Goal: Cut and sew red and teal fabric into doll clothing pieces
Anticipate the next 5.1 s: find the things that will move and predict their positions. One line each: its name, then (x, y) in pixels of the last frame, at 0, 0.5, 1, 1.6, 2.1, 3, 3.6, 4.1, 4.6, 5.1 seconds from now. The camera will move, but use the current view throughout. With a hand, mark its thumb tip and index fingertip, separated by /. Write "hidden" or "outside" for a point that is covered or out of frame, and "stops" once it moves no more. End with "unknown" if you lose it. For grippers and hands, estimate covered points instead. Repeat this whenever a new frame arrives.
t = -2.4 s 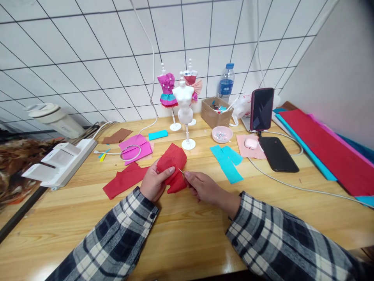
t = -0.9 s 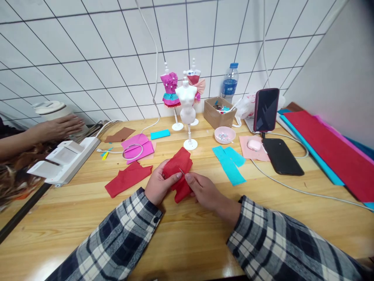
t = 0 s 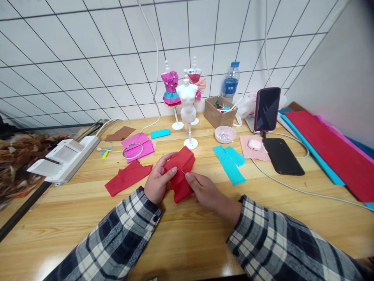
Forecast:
red fabric piece: (181, 171) (180, 172) (183, 175) (184, 176) (184, 176) (184, 180) (185, 181) (184, 185) (183, 185) (183, 182)

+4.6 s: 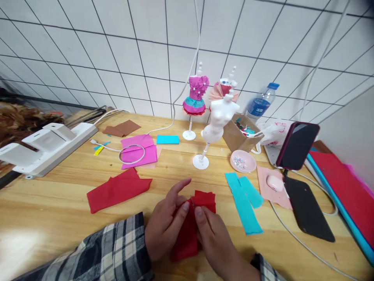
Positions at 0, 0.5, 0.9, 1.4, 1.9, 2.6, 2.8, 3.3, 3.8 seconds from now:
red fabric piece: (190, 227) (190, 221) (190, 220) (189, 229) (189, 230) (190, 231) (190, 230) (190, 229) (180, 216)
small black thread snips: (195, 208) (193, 210) (193, 211) (196, 218) (196, 218) (196, 221) (198, 218) (197, 218) (217, 207)
left hand: (188, 203)/(189, 179) (186, 206)/(188, 181) (185, 206)/(189, 182) (185, 207)/(187, 180) (185, 207)/(184, 178) (186, 207)/(181, 178) (188, 209)/(183, 179) (187, 208)/(181, 178) (172, 187)/(166, 164)
right hand: (195, 208)/(191, 224) (194, 212)/(189, 227) (194, 210)/(189, 225) (198, 209)/(196, 237) (199, 211)/(195, 231) (200, 212)/(194, 231) (201, 210)/(195, 228) (200, 212)/(195, 230) (222, 198)/(210, 210)

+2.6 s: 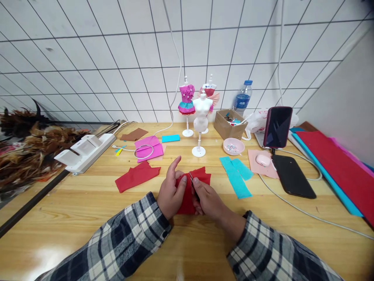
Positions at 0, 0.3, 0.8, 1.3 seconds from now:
red fabric piece: (189, 193) (190, 192) (190, 192) (183, 187)
small black thread snips: (193, 186) (195, 184) (194, 184) (207, 174)
left hand: (185, 177)/(180, 157) (187, 179)/(182, 158) (186, 178)/(180, 158) (174, 165)/(169, 152)
right hand: (195, 178)/(194, 195) (195, 177)/(194, 193) (195, 177)/(194, 195) (209, 165)/(203, 178)

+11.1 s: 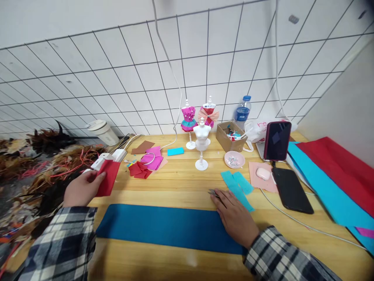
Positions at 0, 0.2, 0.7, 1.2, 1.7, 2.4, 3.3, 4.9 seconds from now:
red fabric piece: (108, 177) (138, 165) (143, 167) stops
small black thread snips: (213, 194) (213, 201) (237, 179) (237, 184) (226, 185) (224, 189) (214, 182) hidden
long dark teal fabric strip: (169, 227) (169, 227) (155, 223) (155, 223) (147, 211) (154, 208) (150, 214) (153, 203)
light turquoise fabric scraps: (237, 187) (237, 187) (243, 172) (262, 174) stops
left hand: (104, 172)/(101, 177) (142, 164)/(133, 158) (189, 219)/(197, 200) (190, 216)/(186, 208) (189, 213)/(194, 201) (164, 206)/(165, 198) (166, 219)/(170, 189) (187, 187)/(187, 179)
right hand: (219, 208)/(210, 197) (220, 206)/(212, 195) (236, 182)/(230, 177) (228, 186)/(226, 176) (217, 184)/(219, 184) (216, 195)/(216, 191) (207, 191)/(209, 185) unknown

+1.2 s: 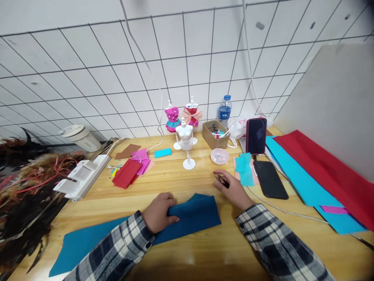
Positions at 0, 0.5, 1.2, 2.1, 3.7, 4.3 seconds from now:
small black thread snips: (222, 180) (213, 183) (211, 186) (201, 180) hidden (194, 190)
long dark teal fabric strip: (140, 229) (130, 218) (139, 213) (135, 221) (136, 208) (133, 207)
left hand: (179, 217)/(175, 209) (178, 214)/(182, 202) (152, 211)/(153, 202) (155, 224)/(158, 192) (174, 188)/(174, 180) (179, 186)/(176, 183)
right hand: (214, 183)/(213, 174) (203, 182)/(206, 182) (203, 193)/(204, 189) (195, 190)/(196, 184) unknown

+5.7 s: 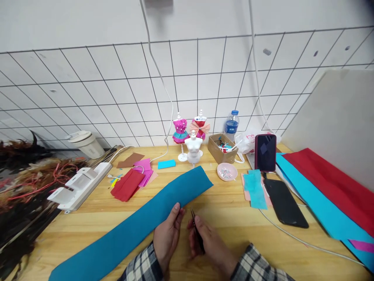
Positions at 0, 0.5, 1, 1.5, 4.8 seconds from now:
small black thread snips: (197, 230) (193, 232) (191, 221) (192, 220) (193, 227)
left hand: (179, 206)/(173, 203) (186, 208)/(185, 219) (186, 210)/(186, 213) (186, 210)/(185, 210) unknown
right hand: (198, 214)/(191, 226) (191, 219)/(187, 233) (193, 219)/(191, 237) (192, 219)/(192, 236) (195, 217)/(188, 235)

